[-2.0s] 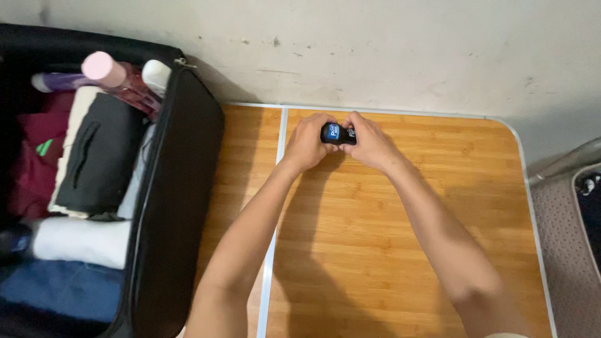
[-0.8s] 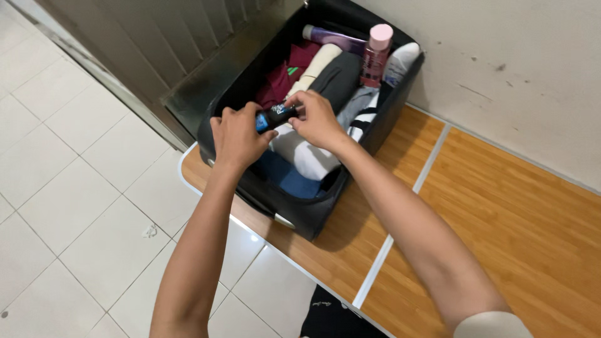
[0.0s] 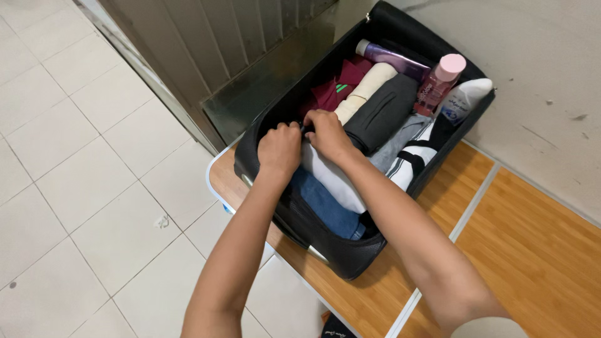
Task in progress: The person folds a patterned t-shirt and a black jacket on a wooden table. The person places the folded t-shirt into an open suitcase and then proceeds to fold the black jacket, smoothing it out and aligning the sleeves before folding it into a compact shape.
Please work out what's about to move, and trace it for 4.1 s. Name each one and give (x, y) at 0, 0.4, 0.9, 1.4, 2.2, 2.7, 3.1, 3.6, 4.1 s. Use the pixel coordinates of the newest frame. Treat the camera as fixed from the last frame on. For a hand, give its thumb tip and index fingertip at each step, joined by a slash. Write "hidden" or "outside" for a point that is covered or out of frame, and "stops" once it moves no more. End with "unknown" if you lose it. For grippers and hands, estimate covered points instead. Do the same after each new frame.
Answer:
left hand: (292, 140)/(291, 133) (299, 143)/(293, 128) (354, 145)/(353, 128) outside outside outside outside outside outside
right hand: (309, 135)/(308, 123) (308, 146)/(304, 120) (376, 153)/(374, 135) outside outside outside outside outside outside

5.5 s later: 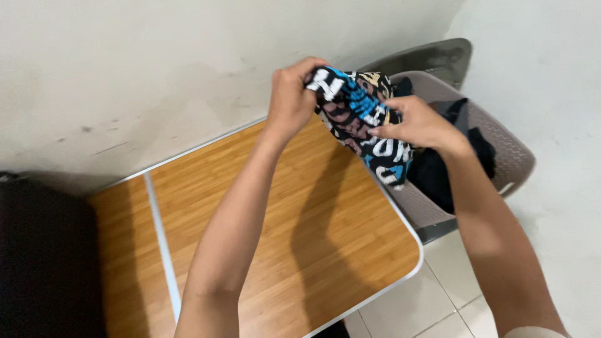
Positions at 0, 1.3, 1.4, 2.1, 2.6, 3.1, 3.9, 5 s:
black shorts with colorful lettering: (362, 117) (155, 184) (170, 194) (179, 195) (199, 211) (200, 212) (157, 136) (212, 196)
left hand: (308, 85)/(328, 66) (112, 241)/(115, 228) (144, 254)/(147, 241) (155, 214)/(145, 213) (119, 218)/(119, 202) (125, 203)/(117, 221) (56, 210)/(13, 171) (227, 260)/(225, 249)
right hand: (373, 133)/(369, 118) (239, 192)/(250, 175) (245, 208)/(251, 196) (264, 181)/(248, 165) (230, 159)/(233, 148) (240, 157)/(247, 142) (272, 94)/(259, 81) (301, 225)/(288, 220)

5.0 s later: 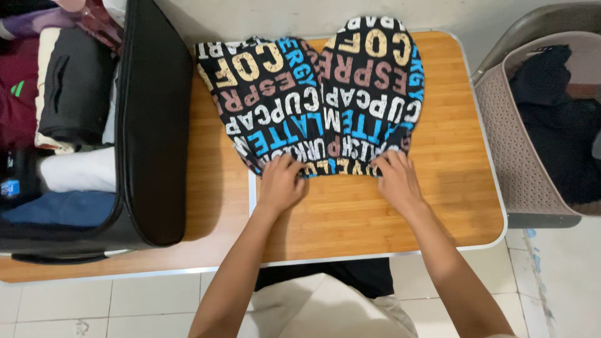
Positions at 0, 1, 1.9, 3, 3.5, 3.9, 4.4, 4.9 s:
black shorts with colorful lettering: (319, 108) (335, 126) (342, 152) (335, 143) (336, 137) (351, 125) (346, 129) (345, 128)
left hand: (302, 178)/(304, 167) (319, 152)/(314, 130) (285, 108)/(276, 108) (334, 105)/(328, 83) (339, 130)/(339, 106) (330, 176)/(323, 154) (263, 164)/(261, 155) (256, 169)/(256, 160)
right hand: (384, 177)/(374, 166) (340, 167)/(352, 143) (357, 143)/(362, 125) (406, 82)/(408, 79) (352, 140)/(350, 128) (362, 131)/(365, 114) (301, 158)/(295, 141) (291, 142)/(283, 141)

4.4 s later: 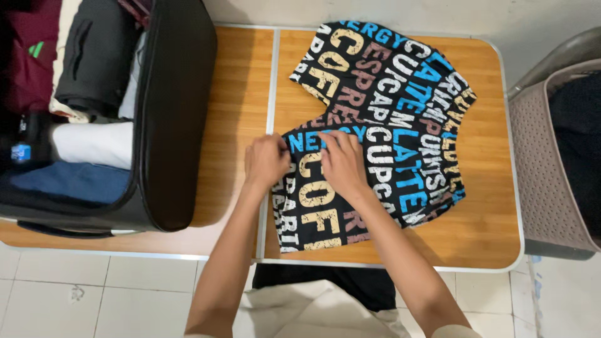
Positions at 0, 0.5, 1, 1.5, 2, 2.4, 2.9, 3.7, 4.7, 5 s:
black shorts with colorful lettering: (376, 130) (375, 128) (373, 128) (369, 126) (372, 128) (372, 126) (377, 125) (385, 141) (367, 141) (356, 154)
left hand: (284, 154)/(282, 145) (275, 160)/(276, 150) (283, 135)/(284, 131) (275, 128)/(276, 108) (361, 216)/(355, 183) (366, 228)/(360, 183) (323, 190)/(320, 182) (302, 111)/(302, 87) (307, 107)/(304, 86) (287, 116)/(281, 87)
right hand: (324, 153)/(321, 135) (315, 135)/(307, 133) (325, 140)/(311, 125) (313, 159)/(303, 148) (372, 178)/(367, 172) (384, 233)/(385, 199) (406, 208)/(409, 194) (481, 142)/(489, 140) (432, 118)/(441, 117) (407, 125)/(414, 104)

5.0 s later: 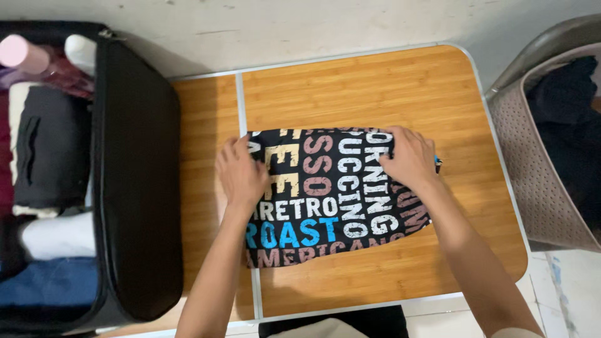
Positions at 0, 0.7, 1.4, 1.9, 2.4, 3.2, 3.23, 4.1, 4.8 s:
black shorts with colorful lettering: (336, 192) (335, 192) (334, 190) (334, 188) (333, 183) (330, 179) (330, 179) (331, 168) (325, 166)
left hand: (258, 165)/(247, 138) (258, 134)/(257, 142) (283, 157)/(277, 146) (283, 147)/(294, 137) (259, 122)/(265, 116) (282, 197)/(266, 164) (276, 191)/(266, 166) (255, 121)/(250, 121) (321, 176)/(314, 148)
right hand: (385, 153)/(389, 130) (342, 165)/(348, 158) (302, 152)/(291, 127) (314, 161)/(314, 157) (321, 152)/(330, 121) (328, 141)/(329, 125) (329, 139)/(329, 126) (339, 110)/(340, 107) (329, 175)/(333, 151)

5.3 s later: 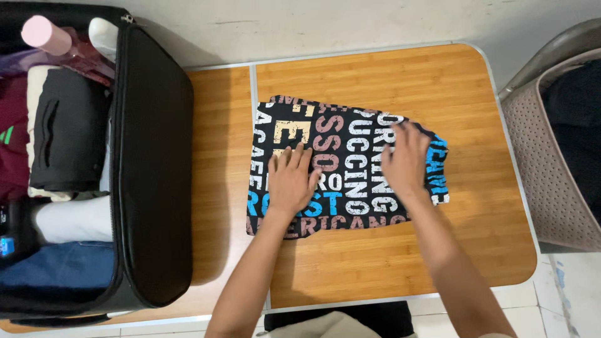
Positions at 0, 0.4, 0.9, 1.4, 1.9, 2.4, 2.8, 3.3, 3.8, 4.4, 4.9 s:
black shorts with colorful lettering: (340, 169) (343, 171) (345, 168) (342, 165) (337, 169) (312, 152) (314, 141) (323, 144) (322, 150) stops
left hand: (318, 170)/(307, 150) (292, 117)/(293, 110) (283, 108)/(287, 100) (340, 172)/(336, 146) (300, 176)/(295, 149) (341, 213)/(335, 183) (299, 187)/(314, 165) (330, 246)/(325, 215) (313, 233)/(309, 217) (320, 247)/(315, 227) (307, 236)/(310, 225)
right hand: (384, 148)/(393, 125) (384, 124)/(387, 118) (385, 120)/(391, 114) (353, 173)/(360, 149) (375, 174)/(388, 149) (346, 193)/(359, 171) (358, 194)/(355, 176) (376, 193)/(391, 189) (372, 203)/(375, 215) (347, 249)/(345, 224) (352, 243)/(352, 220)

